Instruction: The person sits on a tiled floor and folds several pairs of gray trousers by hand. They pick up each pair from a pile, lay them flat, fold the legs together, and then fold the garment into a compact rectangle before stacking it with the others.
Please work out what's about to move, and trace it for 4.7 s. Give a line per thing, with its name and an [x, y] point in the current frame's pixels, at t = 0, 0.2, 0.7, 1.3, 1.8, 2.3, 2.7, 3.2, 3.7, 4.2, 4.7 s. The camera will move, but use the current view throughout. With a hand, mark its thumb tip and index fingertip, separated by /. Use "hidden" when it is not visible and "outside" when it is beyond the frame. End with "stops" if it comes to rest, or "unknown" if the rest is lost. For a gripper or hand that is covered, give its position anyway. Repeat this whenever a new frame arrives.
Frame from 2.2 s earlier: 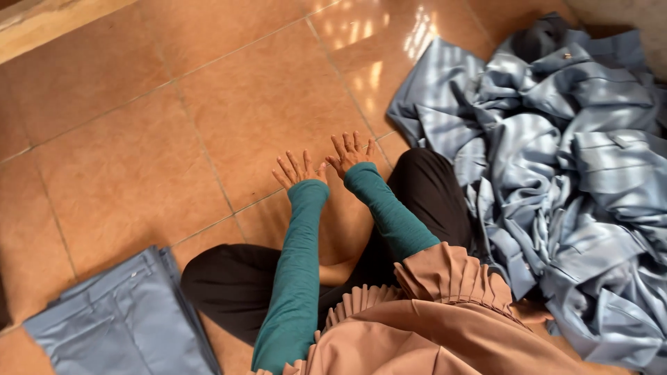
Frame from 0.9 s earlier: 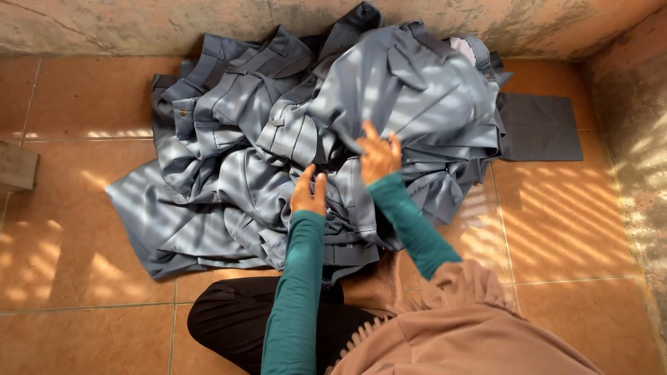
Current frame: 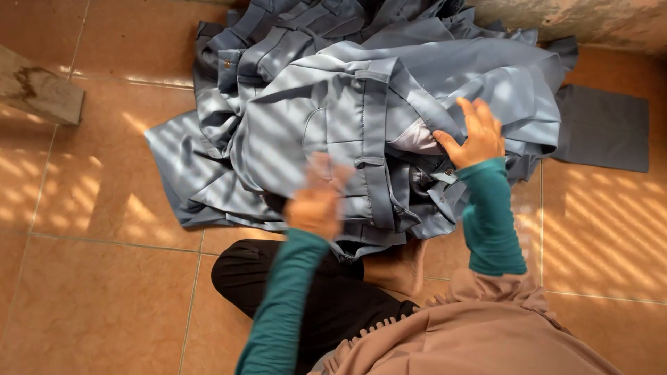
gray trousers: [386, 120] [387, 126] [336, 148] [316, 123] [276, 166] [273, 193] [276, 206] [208, 257] [158, 306] [145, 354] outside
left hand: [321, 197]/[329, 173] [370, 229]/[398, 208] [215, 226]/[208, 216] [208, 238]/[200, 233] [169, 307]/[157, 308] [191, 305]/[181, 310] [156, 329]/[150, 337] [76, 350]/outside outside outside outside
right hand: [435, 136]/[455, 107] [427, 144]/[436, 128] [263, 94]/[264, 66] [244, 205]/[244, 197] [182, 240]/[171, 232] [155, 285]/[152, 278] [192, 342]/[179, 334] [198, 311]/[183, 324] [198, 322]/[204, 319] [178, 370]/[182, 360] [198, 341]/[200, 340]

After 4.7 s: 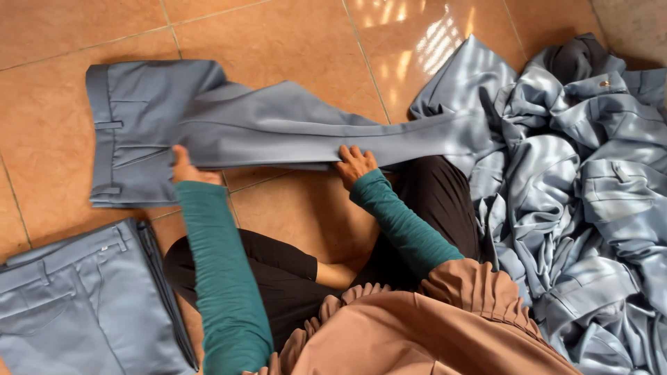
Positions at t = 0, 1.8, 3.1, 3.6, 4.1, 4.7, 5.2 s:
gray trousers: [276, 127] [209, 144] [185, 150] [187, 152] [178, 149] [197, 152] [209, 157]
left hand: [174, 147]/[187, 164] [172, 160]/[182, 161] [112, 193]/[137, 177] [124, 188]/[146, 175] [107, 204]/[134, 190] [182, 198]/[190, 202] [236, 200]/[240, 229]
right hand: [338, 167]/[341, 168] [376, 125]/[378, 131] [313, 169]/[315, 171] [236, 203]/[243, 190] [307, 157]/[319, 152] [363, 116]/[371, 116] [376, 129]/[377, 122]

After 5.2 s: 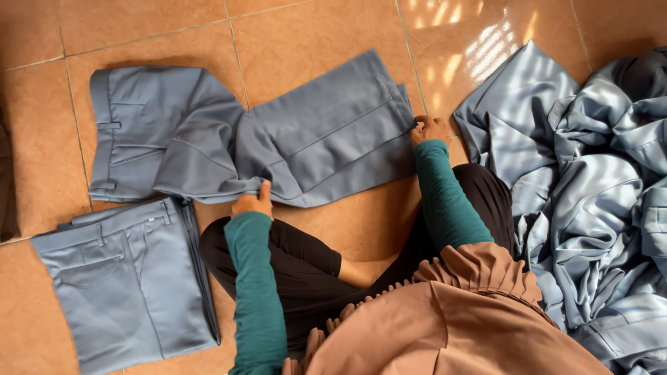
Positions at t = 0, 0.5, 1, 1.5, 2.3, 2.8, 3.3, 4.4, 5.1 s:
gray trousers: [250, 141] [260, 146] [261, 150] [259, 151] [314, 120] [319, 123] [322, 122] [287, 129] [353, 135]
left hand: [271, 184]/[271, 212] [299, 205]/[292, 184] [289, 207]/[290, 200] [308, 222]/[304, 212] [361, 185]/[359, 166] [358, 169]/[354, 170] [361, 179]/[361, 169] [303, 165]/[288, 160] [383, 214]/[371, 177]
right hand: [415, 129]/[417, 121] [425, 108]/[430, 109] [421, 152]/[431, 150] [411, 140]/[431, 128] [517, 155]/[515, 132] [501, 141]/[518, 125] [507, 135]/[520, 123] [419, 150]/[432, 135] [454, 125]/[464, 98]

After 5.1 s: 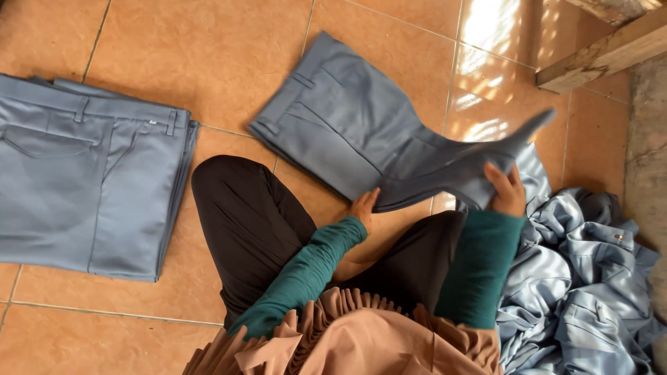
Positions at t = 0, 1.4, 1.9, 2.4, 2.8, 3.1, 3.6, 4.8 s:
gray trousers: [386, 141] [342, 134] [398, 139] [378, 150] [314, 149] [64, 133] [96, 179] [81, 183]
left hand: [370, 223]/[376, 186] [324, 146]/[306, 139] [392, 161]/[381, 179] [366, 169]/[352, 177] [283, 147]/[272, 141] [48, 223]/[10, 210] [92, 247]/[75, 260] [153, 175]/[114, 160]
right hand: [483, 168]/[496, 152] [348, 206]/[350, 176] [385, 192]/[382, 190] [395, 191]/[392, 189] [375, 134]/[376, 134] [195, 54]/[219, 32] [183, 150]/[207, 124] [154, 167]/[137, 134]

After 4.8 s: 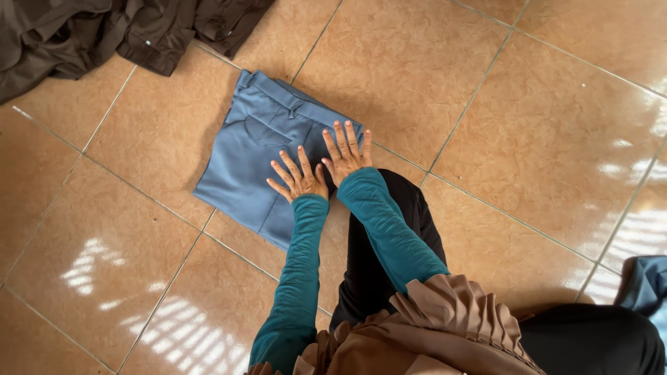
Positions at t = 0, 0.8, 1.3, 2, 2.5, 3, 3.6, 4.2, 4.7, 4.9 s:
left hand: [321, 166]/[300, 148] [460, 156]/[457, 127] outside outside outside [643, 311]/[665, 288] outside outside [622, 240]/[592, 225] [623, 246]/[600, 240]
right hand: [324, 161]/[324, 131] [469, 158]/[495, 137] outside outside outside outside outside outside outside outside

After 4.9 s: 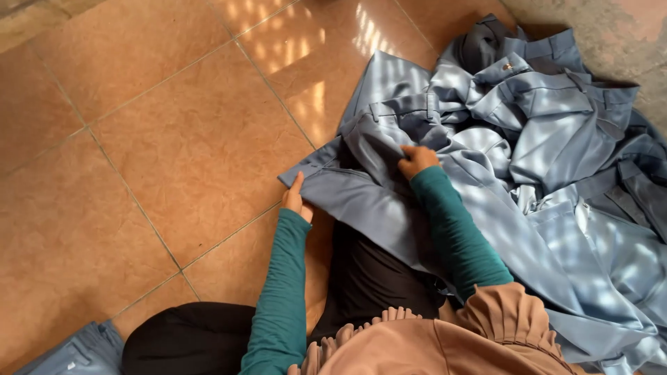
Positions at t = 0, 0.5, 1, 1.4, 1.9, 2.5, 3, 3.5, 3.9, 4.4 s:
gray trousers: [459, 219] [421, 220] [362, 189] [262, 184] [233, 203] [147, 215] [155, 219] [185, 235] [194, 232] [193, 231]
left hand: [304, 169]/[304, 170] [300, 164]/[307, 173] [248, 123]/[247, 141] [100, 237]/[115, 250] [206, 234]/[233, 233] [8, 252]/[42, 239] [44, 321]/[48, 313] [118, 298]/[134, 308] [172, 195]/[172, 182] [165, 197]/[160, 200]
right hand: [400, 161]/[398, 143] [331, 231]/[318, 212] [344, 233]/[334, 212] [284, 225]/[270, 214] [249, 230]/[246, 226] [334, 163]/[328, 157] [310, 183]/[306, 189] [324, 169]/[310, 156] [314, 143]/[296, 132] [316, 149]/[321, 143]

